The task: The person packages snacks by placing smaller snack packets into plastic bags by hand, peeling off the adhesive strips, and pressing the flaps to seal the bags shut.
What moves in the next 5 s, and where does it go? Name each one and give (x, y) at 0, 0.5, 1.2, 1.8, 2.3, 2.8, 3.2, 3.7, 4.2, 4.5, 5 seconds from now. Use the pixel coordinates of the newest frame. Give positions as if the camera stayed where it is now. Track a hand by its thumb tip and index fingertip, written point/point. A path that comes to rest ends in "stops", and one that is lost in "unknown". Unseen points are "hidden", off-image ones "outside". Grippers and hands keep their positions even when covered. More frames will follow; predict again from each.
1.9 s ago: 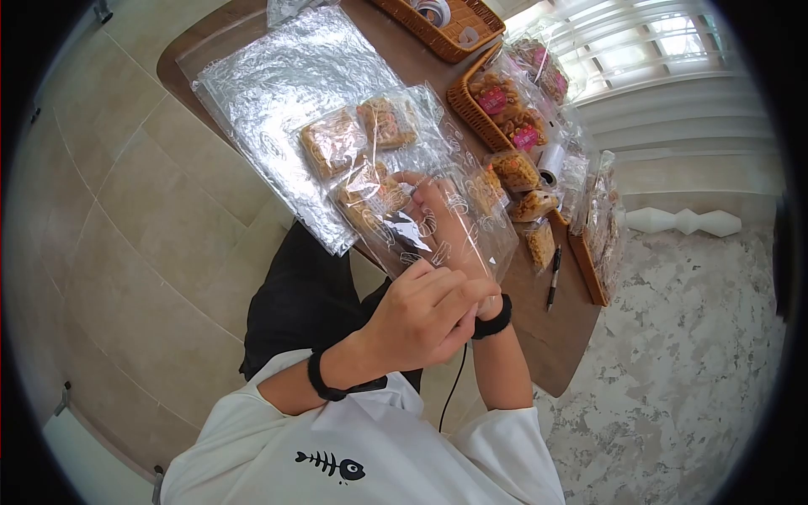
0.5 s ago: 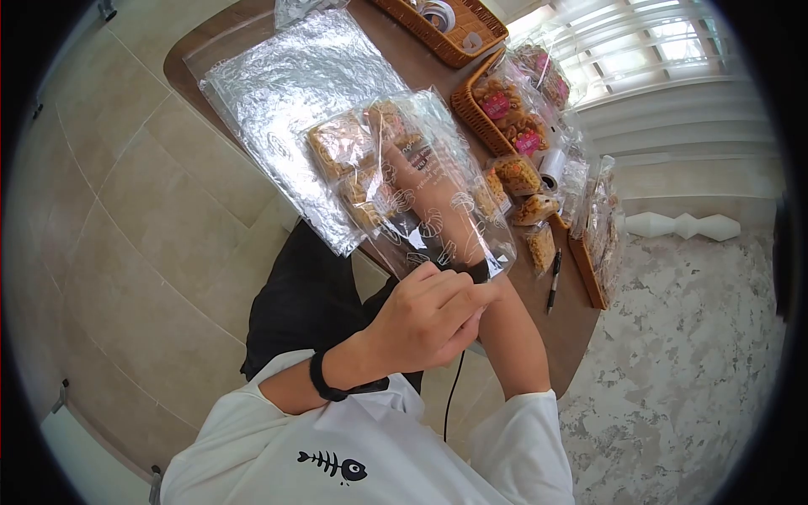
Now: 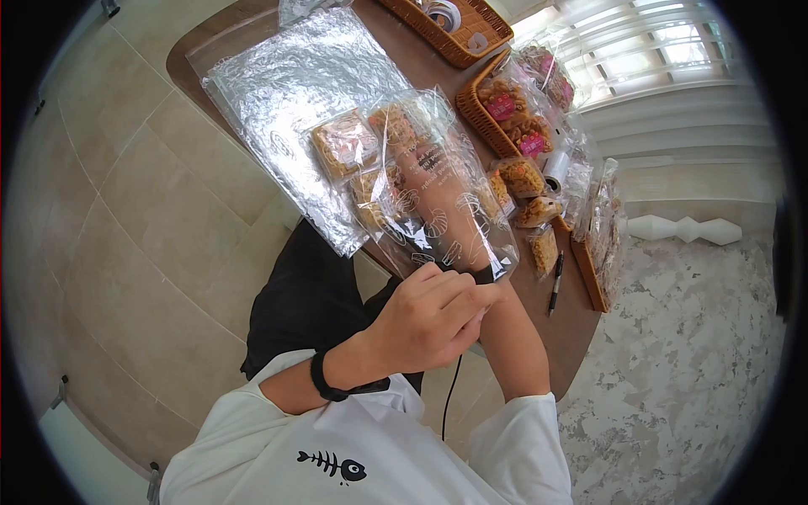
clear printed plastic bag: (419, 186) (420, 183) (420, 183) (420, 183) (418, 185) (422, 184) (428, 184) (446, 197) (442, 194) (435, 189) (427, 184)
small golden snack packet: (538, 212) (538, 212) (538, 212) (538, 212) (538, 212) (538, 212) (538, 212) (538, 212) (561, 220) (494, 307) (447, 195)
right hand: (399, 191)/(396, 158) (397, 179)/(399, 152) (400, 175)/(404, 147) (407, 155)/(414, 126) (417, 165)/(423, 133) (428, 185)/(433, 149) unknown

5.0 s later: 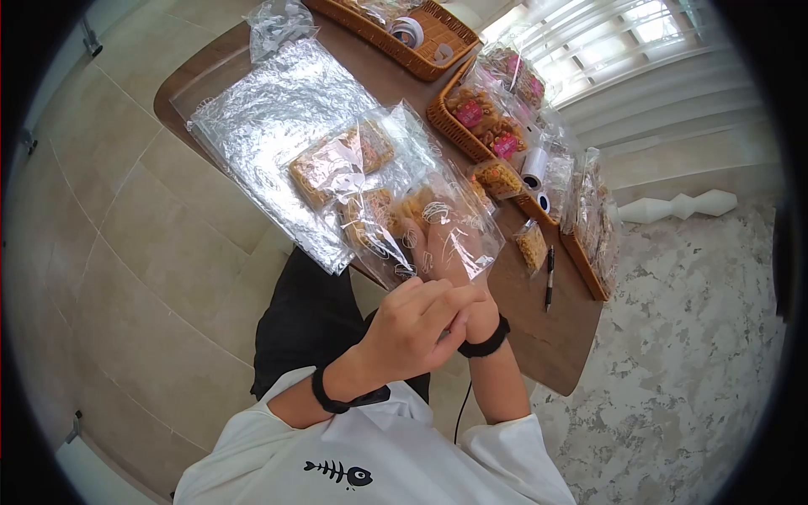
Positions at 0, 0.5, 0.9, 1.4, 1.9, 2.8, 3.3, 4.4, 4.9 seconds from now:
clear printed plastic bag: (396, 198) (394, 196) (392, 196) (395, 195) (399, 193) (419, 191) (399, 187) (407, 195) (403, 195)
small golden snack packet: (420, 206) (410, 174) (412, 179) (411, 171) (412, 173) (420, 165) (414, 155) (418, 163) (412, 167)
left hand: (461, 307)/(480, 295) (459, 307)/(480, 293) (458, 309)/(479, 293) (456, 304)/(479, 290) (456, 305)/(479, 291) (417, 188)/(418, 161) (387, 126)/(390, 116) (385, 123)/(396, 98) (376, 117)/(384, 87)
right hand: (411, 217)/(429, 167) (414, 220)/(418, 179) (410, 206)/(428, 175) (396, 207)/(418, 181) (396, 195)/(432, 181) (393, 186)/(421, 173) (407, 173)/(431, 148) (422, 192)/(435, 167) (415, 192)/(422, 171)

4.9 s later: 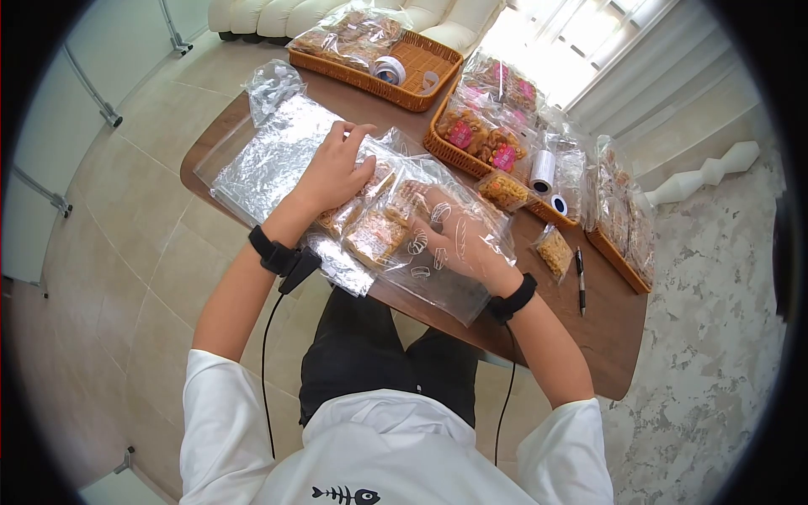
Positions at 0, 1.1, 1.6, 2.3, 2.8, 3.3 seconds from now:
clear printed plastic bag: (410, 225) (430, 235) (424, 231) stops
small golden snack packet: (409, 198) (433, 210) (420, 200) (422, 196) (419, 202) (416, 208)
left hand: (371, 159)/(373, 129) (402, 206)/(410, 169) (397, 197)/(407, 159) (400, 198)/(401, 155) (398, 195)/(399, 154) (393, 190)/(399, 151)
right hand: (414, 220)/(421, 199) (435, 280)/(432, 229) (430, 242)/(424, 203) (445, 221)/(446, 196) (429, 228)/(447, 190) (424, 238)/(442, 199)

